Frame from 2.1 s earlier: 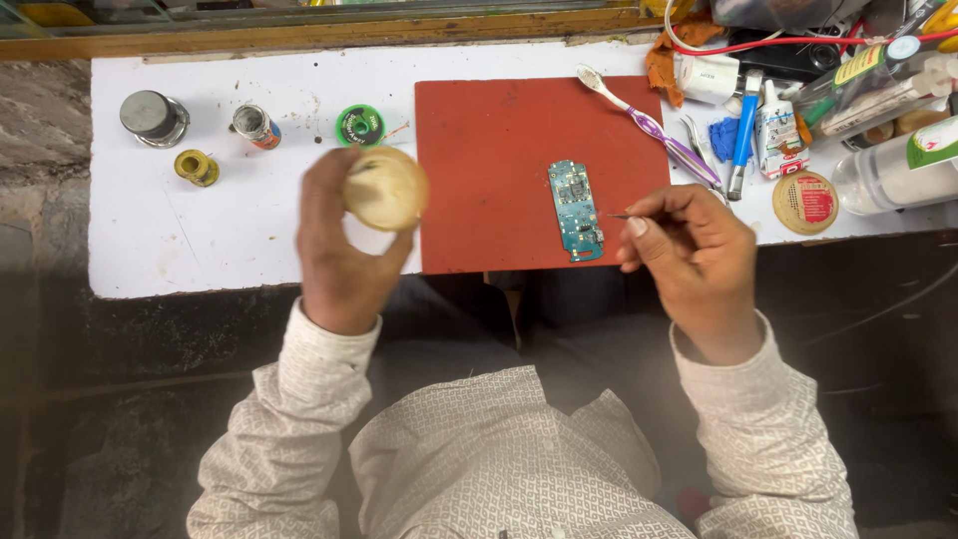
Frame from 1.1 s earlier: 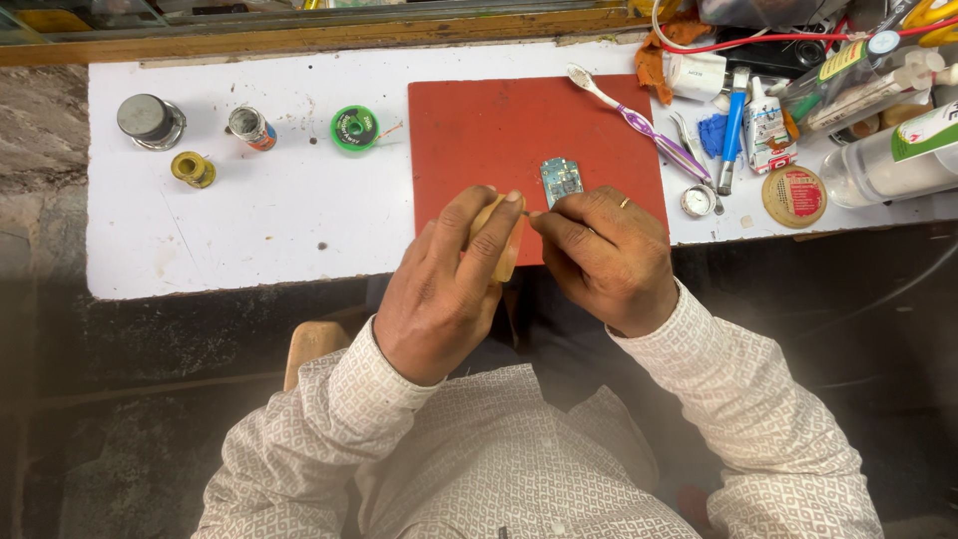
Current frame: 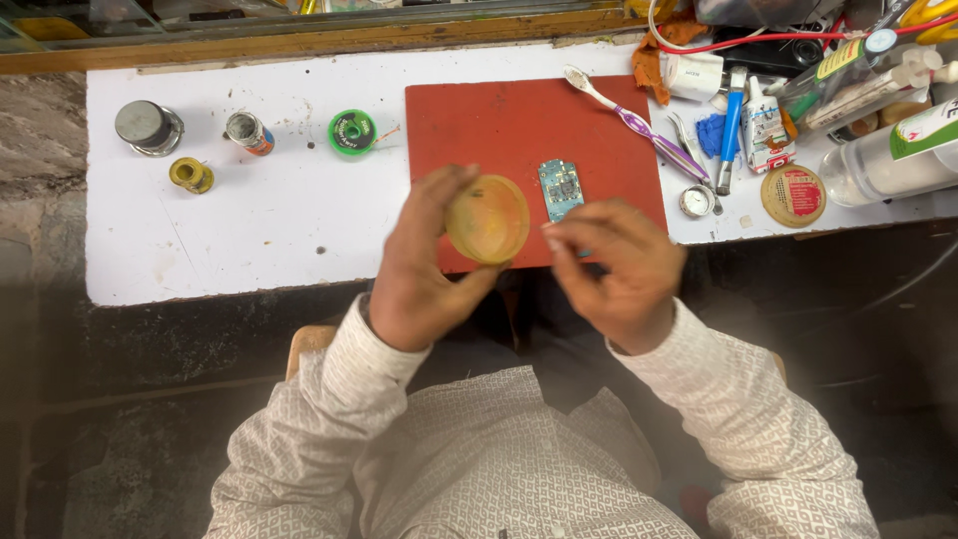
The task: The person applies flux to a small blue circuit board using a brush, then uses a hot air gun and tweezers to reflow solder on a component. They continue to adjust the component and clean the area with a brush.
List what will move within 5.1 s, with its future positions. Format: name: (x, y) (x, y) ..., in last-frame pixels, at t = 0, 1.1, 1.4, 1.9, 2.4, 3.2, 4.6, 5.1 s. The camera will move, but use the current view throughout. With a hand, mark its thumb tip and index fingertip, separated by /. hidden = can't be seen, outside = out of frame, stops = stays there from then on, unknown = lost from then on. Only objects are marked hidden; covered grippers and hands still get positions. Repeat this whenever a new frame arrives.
round yellow flux tub: (488, 220) (479, 218) (489, 228) (501, 241) (496, 229) stops
thin metal applicator tool: hidden (548, 257) (541, 234) (523, 211) (514, 229) (523, 219) stops
left hand: (496, 261)/(469, 173) (475, 265)/(475, 169) (504, 279)/(477, 175) (507, 274)/(512, 197) (501, 259)/(502, 190) (499, 259)/(485, 170) (500, 281)/(487, 178) (487, 266)/(485, 183)
right hand: (561, 239)/(560, 227) (568, 258)/(576, 241) (569, 241)/(573, 232) (558, 226)/(541, 209) (539, 241)/(526, 225) (552, 227)/(544, 217) (544, 225)/(549, 213) (557, 235)/(547, 219)

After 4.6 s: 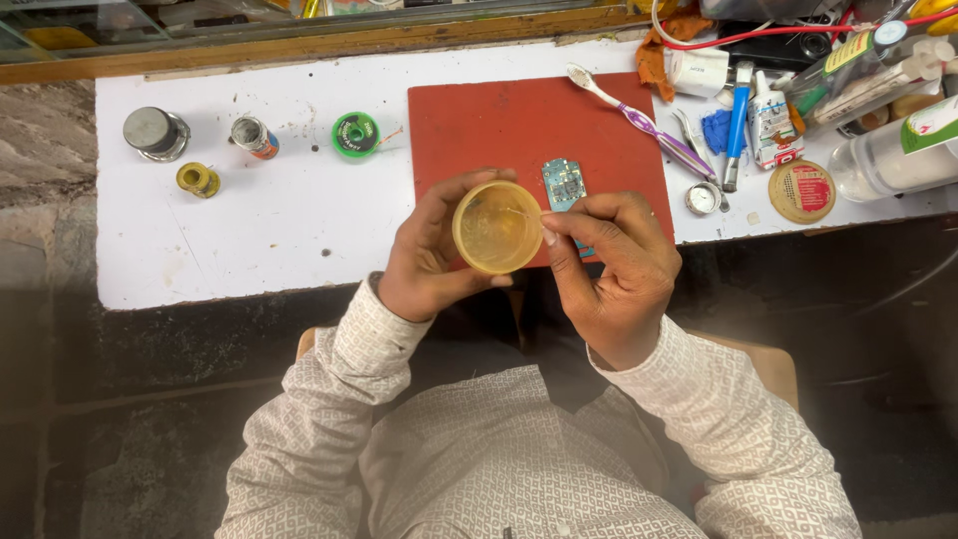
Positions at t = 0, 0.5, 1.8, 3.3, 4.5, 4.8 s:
round yellow flux tub: (497, 228) (492, 228) (511, 256) (286, 190) stops
thin metal applicator tool: (527, 216) (528, 221) (516, 299) (602, 250) (591, 251) (591, 250)
left hand: (504, 282)/(490, 179) (491, 267)/(489, 183) (501, 266)/(498, 261) (369, 214)/(322, 198) (576, 224)/(578, 203) (577, 223)/(580, 203)
right hand: (548, 226)/(553, 213) (561, 235)/(550, 219) (534, 307)/(522, 289) (613, 260)/(618, 259) (593, 271)/(593, 271) (595, 273)/(594, 271)

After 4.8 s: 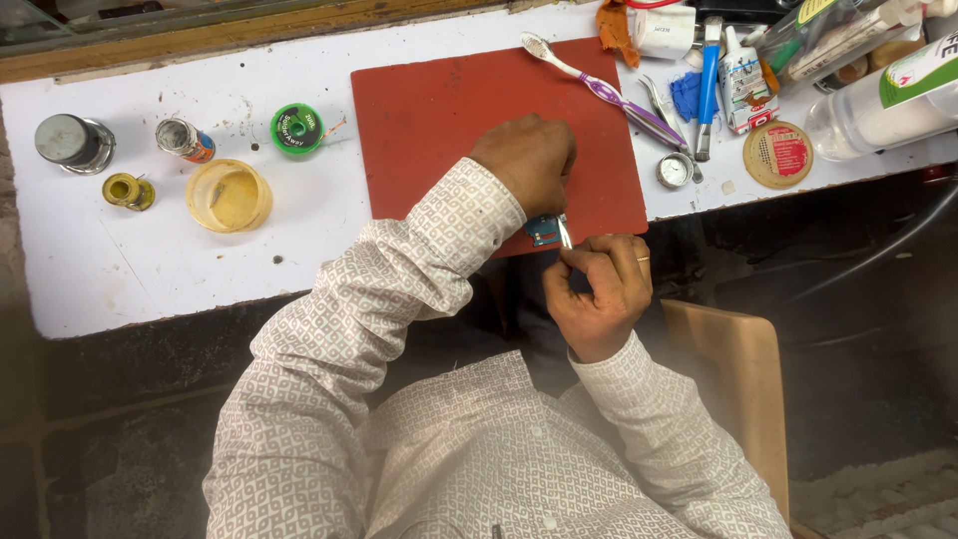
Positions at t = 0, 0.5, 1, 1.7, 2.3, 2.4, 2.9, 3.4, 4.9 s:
thin metal applicator tool: (564, 232) (589, 224) (574, 199) (568, 207) (578, 201) (581, 199) (588, 207) (585, 212) (567, 221)
left hand: (550, 202)/(552, 181) (559, 197)/(550, 187) (564, 282)/(562, 242) (570, 264)/(560, 218) (567, 261)/(557, 214) (568, 263)/(561, 216) (570, 273)/(561, 220) (552, 239)/(545, 231) (538, 226)/(529, 224)
right hand: (571, 255)/(569, 254) (611, 233)/(617, 230) (594, 200)/(589, 186) (580, 209)/(578, 195) (598, 196)/(600, 190) (604, 195)/(606, 189) (612, 209)/(613, 203) (612, 221)/(612, 212) (580, 243)/(577, 236)

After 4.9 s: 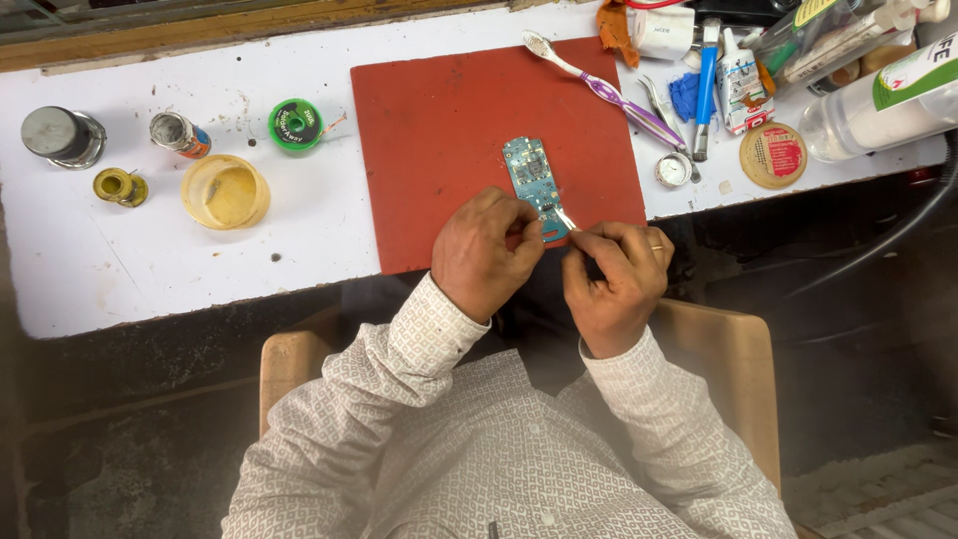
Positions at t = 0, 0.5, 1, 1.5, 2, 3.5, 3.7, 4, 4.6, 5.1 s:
thin metal applicator tool: (566, 220) (577, 224) (575, 221) (573, 219) (568, 221) (580, 219) (574, 218) (577, 224) (581, 231) (446, 110)
left hand: (538, 225)/(528, 223) (539, 224)/(530, 224) (539, 223)/(529, 221) (539, 223)/(529, 221) (538, 222)/(528, 222) (539, 224)/(529, 227) (539, 223)/(529, 224) (540, 224)/(528, 225) (540, 224)/(529, 225) (490, 258)/(480, 253)
right hand: (578, 242)/(576, 235) (593, 246)/(590, 239) (591, 242)/(588, 235) (586, 241)/(585, 233) (585, 246)/(582, 239) (603, 223)/(596, 212) (600, 227)/(594, 216) (602, 225)/(594, 220) (601, 242)/(598, 236) (468, 127)/(472, 112)

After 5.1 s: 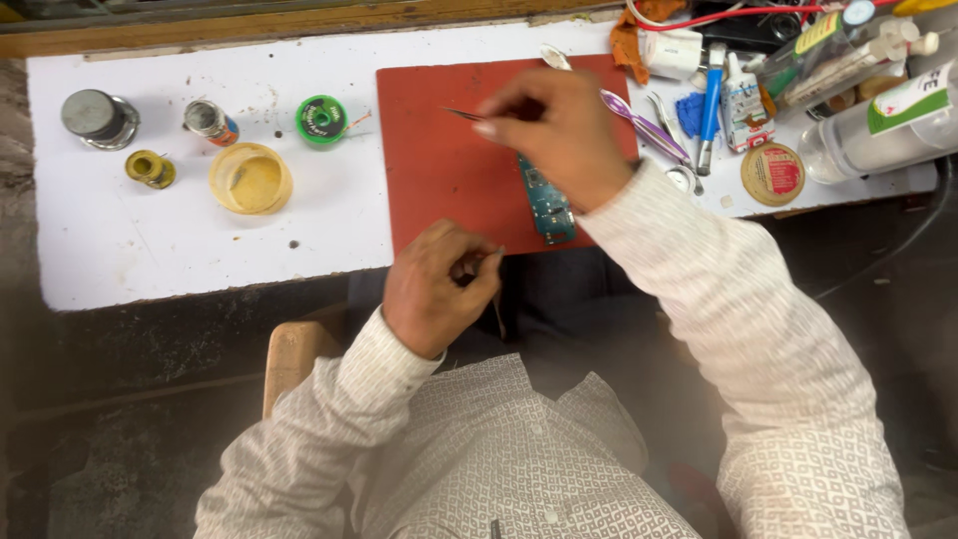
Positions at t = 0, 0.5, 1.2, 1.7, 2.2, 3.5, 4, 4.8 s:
thin metal applicator tool: (464, 114) (283, 165) (270, 168) stops
tiny silver connector component: (500, 250) (423, 292) (534, 234) (547, 207) (571, 208) (565, 225) stops
left hand: (497, 258)/(487, 253) (421, 302)/(410, 295) (521, 236)/(523, 236) (539, 206)/(538, 208) (542, 220)/(533, 208) (550, 260)/(546, 240) stops
right hand: (483, 132)/(487, 118) (286, 160)/(287, 155) (569, 229)/(562, 212) (550, 218)/(562, 193) (574, 221)/(582, 197) (562, 240)/(568, 214) (564, 242)/(566, 211) (573, 240)/(573, 215)

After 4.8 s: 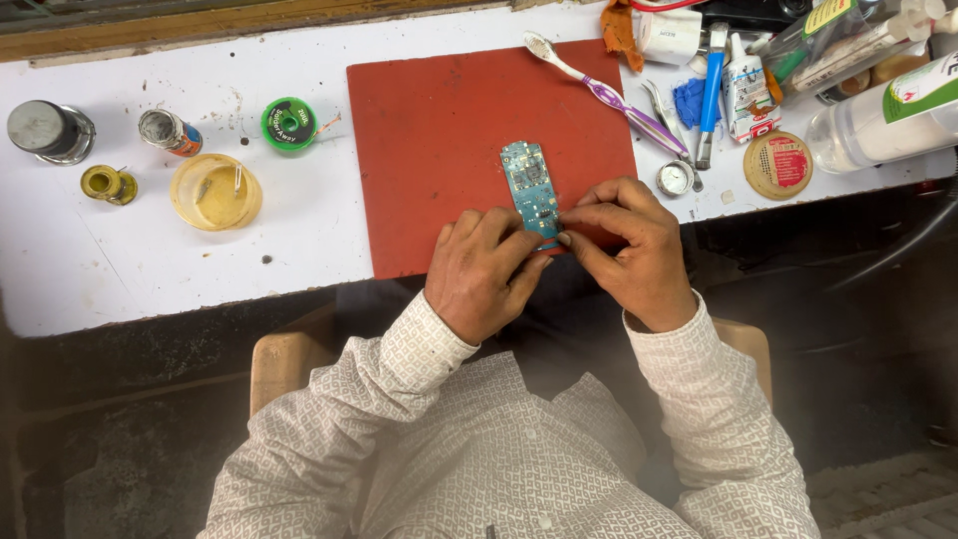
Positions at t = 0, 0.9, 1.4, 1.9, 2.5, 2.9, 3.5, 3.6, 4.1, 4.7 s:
left hand: (546, 261)/(539, 240) (545, 264)/(540, 239) (544, 264)/(540, 239) (544, 264)/(540, 239) (543, 263)/(539, 239) (540, 259)/(536, 238) (553, 269)/(525, 140) (549, 260)/(527, 140) (545, 266)/(539, 152) (547, 270)/(534, 143)
right hand: (566, 239)/(565, 214) (566, 233)/(564, 206) (582, 228)/(573, 208) (588, 235)/(568, 219) (585, 242)/(564, 217) (596, 230)/(574, 209) (591, 244)/(563, 220) (590, 245)/(565, 221) (586, 227)/(576, 208) (620, 242)/(621, 228)

